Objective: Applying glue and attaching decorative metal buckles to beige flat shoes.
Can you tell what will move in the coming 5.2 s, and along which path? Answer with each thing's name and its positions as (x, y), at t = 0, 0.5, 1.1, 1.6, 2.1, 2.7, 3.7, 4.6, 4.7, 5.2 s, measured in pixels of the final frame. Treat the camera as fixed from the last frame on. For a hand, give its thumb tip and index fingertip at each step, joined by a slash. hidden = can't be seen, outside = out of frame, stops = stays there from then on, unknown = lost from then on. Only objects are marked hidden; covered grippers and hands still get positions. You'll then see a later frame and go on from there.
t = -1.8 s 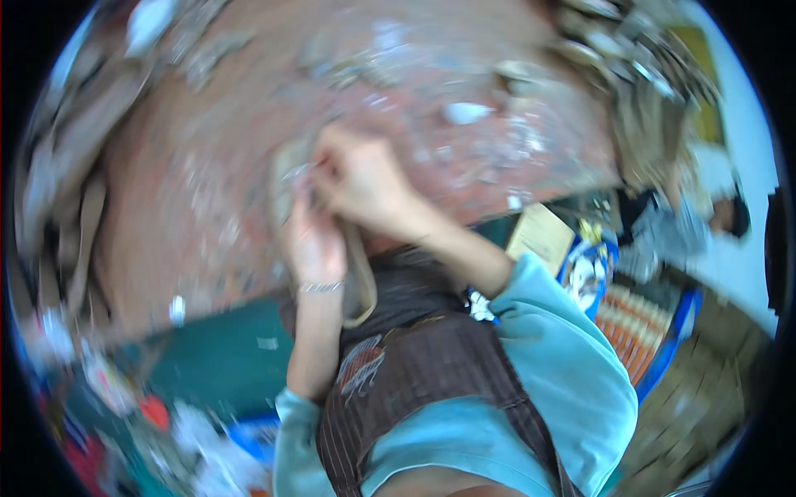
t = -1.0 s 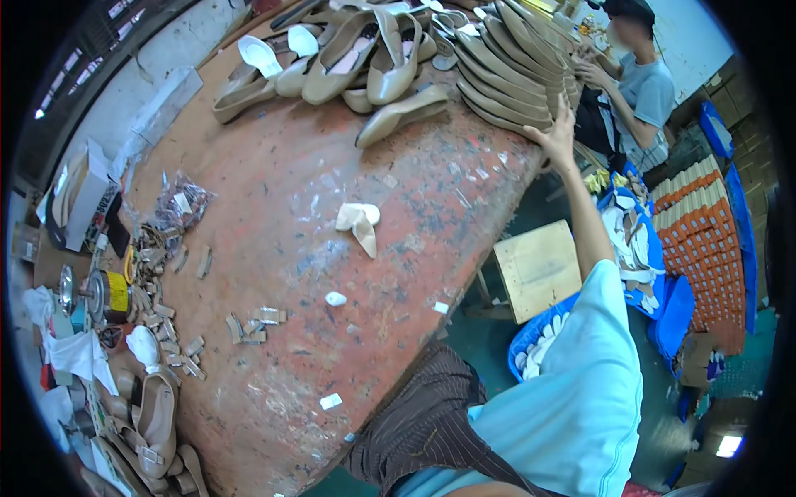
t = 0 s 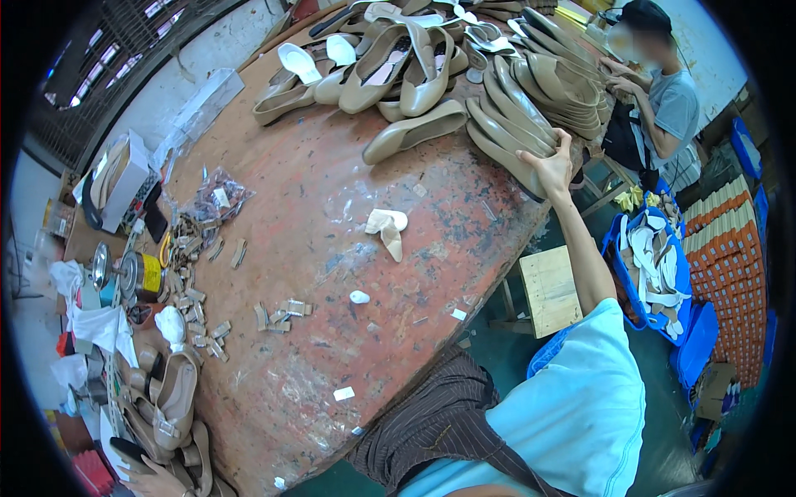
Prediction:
small white glue bottle: (359, 297) (359, 297) (359, 297) (359, 297) (359, 297) (356, 296) (319, 386) (331, 374) (329, 355) (353, 294)
nested stack of beige shoes: (512, 128) (452, 129) (373, 139) (221, 426) (234, 433) (249, 450) stops
beige flat shoe: hidden hidden hidden hidden (243, 403) (329, 412) (338, 415) stops
beige flat shoe: (414, 132) (355, 159) stops
left hand: (134, 458)/(115, 466) (185, 451)/(154, 458) (216, 479)/(190, 476) (253, 454)/(228, 456) (277, 423)/(231, 428) (319, 435)/(321, 439) (334, 394)/(328, 385) stops
right hand: (522, 154)/(554, 132) (479, 142)/(500, 126) (401, 162)/(436, 119) (293, 475)/(283, 432) (340, 382)/(334, 374) (361, 292)/(363, 279) (336, 382)/(328, 371) (343, 373)/(335, 365) (341, 357)/(331, 347) (375, 301)/(369, 278)

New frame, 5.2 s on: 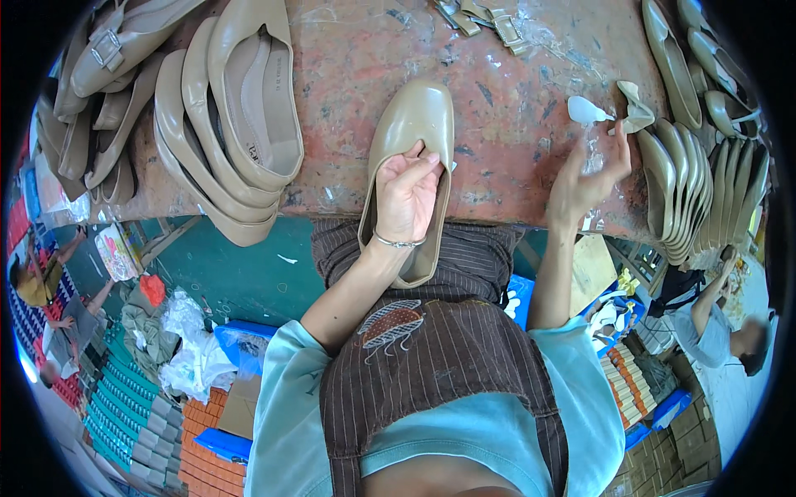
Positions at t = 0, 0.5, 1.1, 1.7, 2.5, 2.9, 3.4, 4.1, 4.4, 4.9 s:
small white glue bottle: (586, 111) (586, 111) (586, 111) (586, 111) (586, 111) (586, 111) (530, 133) (464, 150) (459, 149) (542, 130)
beige flat shoe: (255, 89) (255, 89) (255, 89) (255, 89) (309, 96) (411, 152) (419, 178) (412, 189) stops
beige bow with metal buckle: (507, 31) (516, 43) (420, 119) (412, 126) hidden hidden hidden hidden hidden hidden
left hand: (430, 157)/(426, 136) (434, 149)/(429, 134) (438, 150)/(441, 121) (413, 122)/(418, 111) unknown
right hand: (576, 134)/(603, 122) (521, 62)/(530, 45) (447, 134)/(436, 101) (463, 137)/(467, 98) (332, 192)/(340, 178) (557, 153)/(580, 144) (519, 138)/(528, 125) (474, 157)/(480, 142) (473, 157)/(477, 145) (526, 137)/(532, 128)

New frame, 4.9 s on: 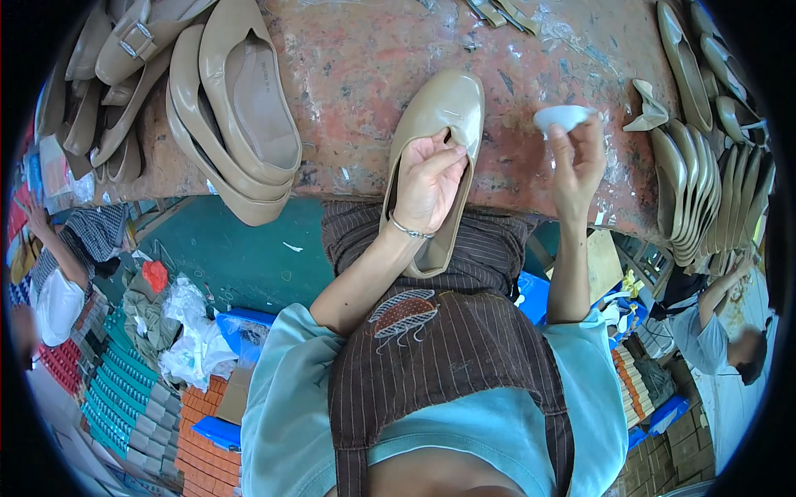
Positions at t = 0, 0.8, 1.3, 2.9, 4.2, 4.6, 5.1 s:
small white glue bottle: (561, 118) (584, 126) (584, 126) (584, 126) (548, 127) (485, 137) (474, 129)
beige flat shoe: (250, 91) (250, 91) (250, 91) (215, 118) (434, 164) (420, 172) (418, 172)
beige bow with metal buckle: (515, 15) (523, 17) (452, 116) hidden hidden hidden hidden
right hand: (542, 128)/(547, 119) (529, 33)/(531, 18) (469, 115)/(471, 107) (281, 191)/(282, 166) (538, 136)/(546, 124) (491, 146)/(491, 126) (487, 141)/(487, 123)

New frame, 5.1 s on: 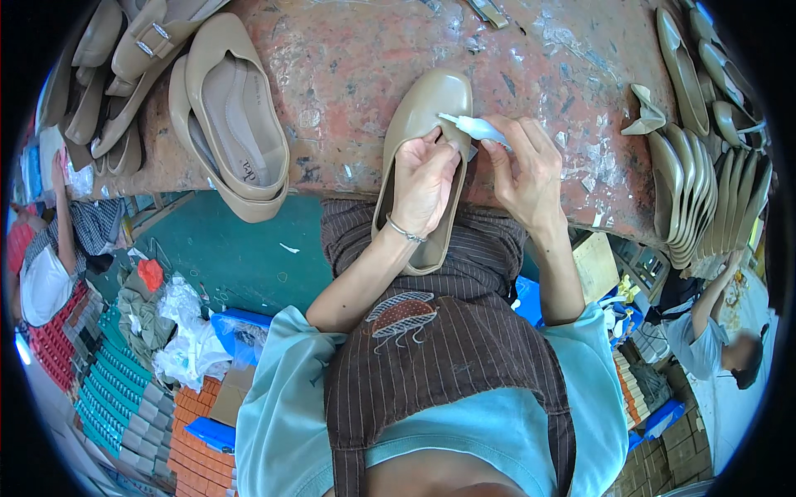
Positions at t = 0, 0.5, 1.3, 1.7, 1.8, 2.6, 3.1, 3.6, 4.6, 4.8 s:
small white glue bottle: (479, 128) (479, 127) (581, 106) (584, 112) stops
beige flat shoe: (238, 107) (238, 107) (238, 107) (238, 107) (238, 107) (238, 107) (238, 107) (238, 107) (244, 97) (252, 91)
beige bow with metal buckle: (490, 12) (490, 12) (490, 12) (490, 12) (490, 12) (448, 110) (434, 111) (436, 108) hidden hidden
left hand: (458, 144)/(453, 123) (456, 144)/(456, 121) (454, 143)/(449, 125) (442, 145)/(432, 135) (438, 145)/(429, 135) (444, 137)/(449, 118) (443, 137)/(450, 127) (442, 111)/(450, 104) unknown
right hand: (491, 141)/(491, 123) (496, 142)/(493, 127) (574, 113)/(585, 102) (548, 117)/(565, 97) (504, 46)/(510, 22) (484, 114)/(472, 97) (472, 112)/(458, 102) (470, 109)/(467, 98) (291, 140)/(302, 125) (298, 119)/(298, 107)

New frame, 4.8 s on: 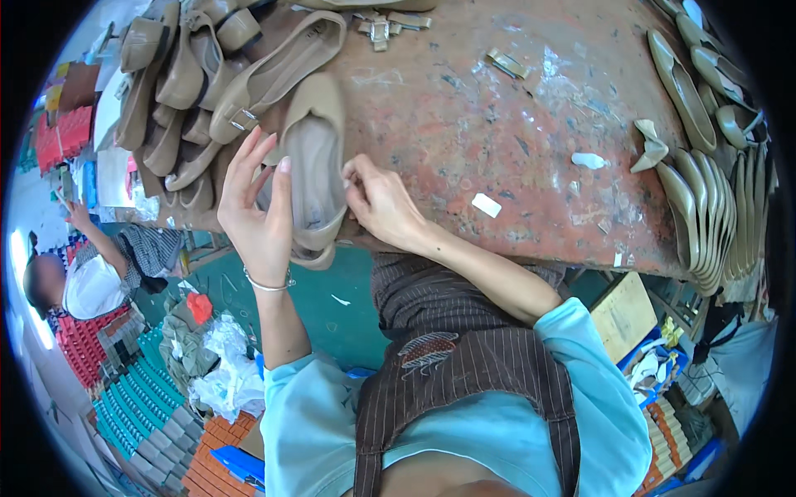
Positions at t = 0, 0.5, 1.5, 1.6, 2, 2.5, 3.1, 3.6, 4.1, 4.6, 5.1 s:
small white glue bottle: (588, 160) (588, 160) (502, 198) (499, 198) (493, 197) (494, 198) (524, 183) (578, 146) stops
beige flat shoe: (312, 162) (468, 193) (449, 231) (447, 231) (444, 230) (445, 231) (444, 230) (446, 231) (441, 232) stops
beige bow with metal buckle: (506, 63) (506, 63) (506, 63) (506, 63) (506, 63) (506, 63) (506, 63) (506, 63) (512, 74) (471, 177) (466, 178)
left hand: (289, 161)/(275, 136) (493, 228)/(485, 188) (475, 223)/(472, 184) (476, 220)/(474, 193) (476, 221)/(474, 188) (477, 220)/(474, 182) (478, 221)/(473, 178) (471, 221)/(469, 181) (475, 213)/(470, 188) (476, 214)/(472, 178) (475, 213)/(471, 172)
right hand: (349, 185)/(349, 175) (564, 210)/(577, 205) (495, 209)/(506, 191) (494, 208)/(504, 191) (492, 206)/(502, 192) (494, 206)/(505, 196) (522, 193)/(526, 176) (585, 165)/(600, 151) (523, 78)/(521, 67) (485, 176)/(489, 171) (480, 176)/(485, 175)

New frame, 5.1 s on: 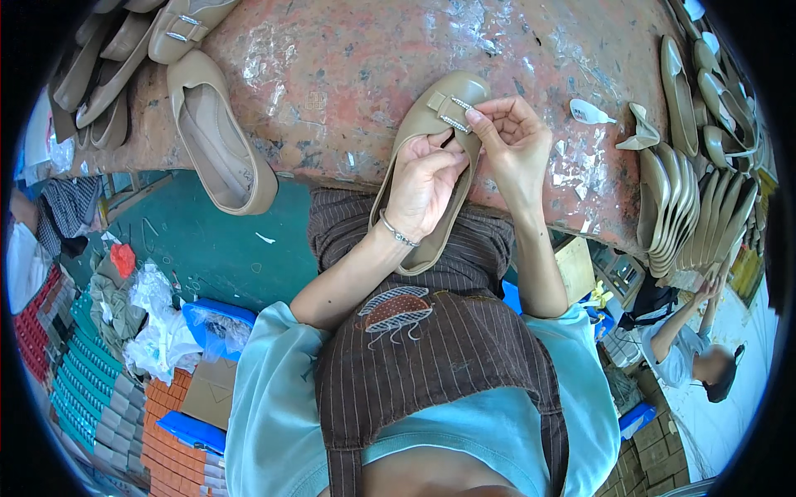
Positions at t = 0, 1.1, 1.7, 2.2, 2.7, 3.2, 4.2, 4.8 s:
small white glue bottle: (588, 112) (588, 112) (588, 112) (588, 112) (592, 114) (511, 133) (488, 129) (495, 133)
beige flat shoe: (220, 135) (220, 135) (432, 129) (431, 134) (426, 174) stops
right hand: (471, 113)/(476, 113) (275, 147)/(290, 123) (468, 182)/(465, 160) (573, 132)/(607, 131) (570, 117)/(583, 118) (495, 140)/(499, 118) (488, 140)/(489, 122) (496, 145)/(498, 128)

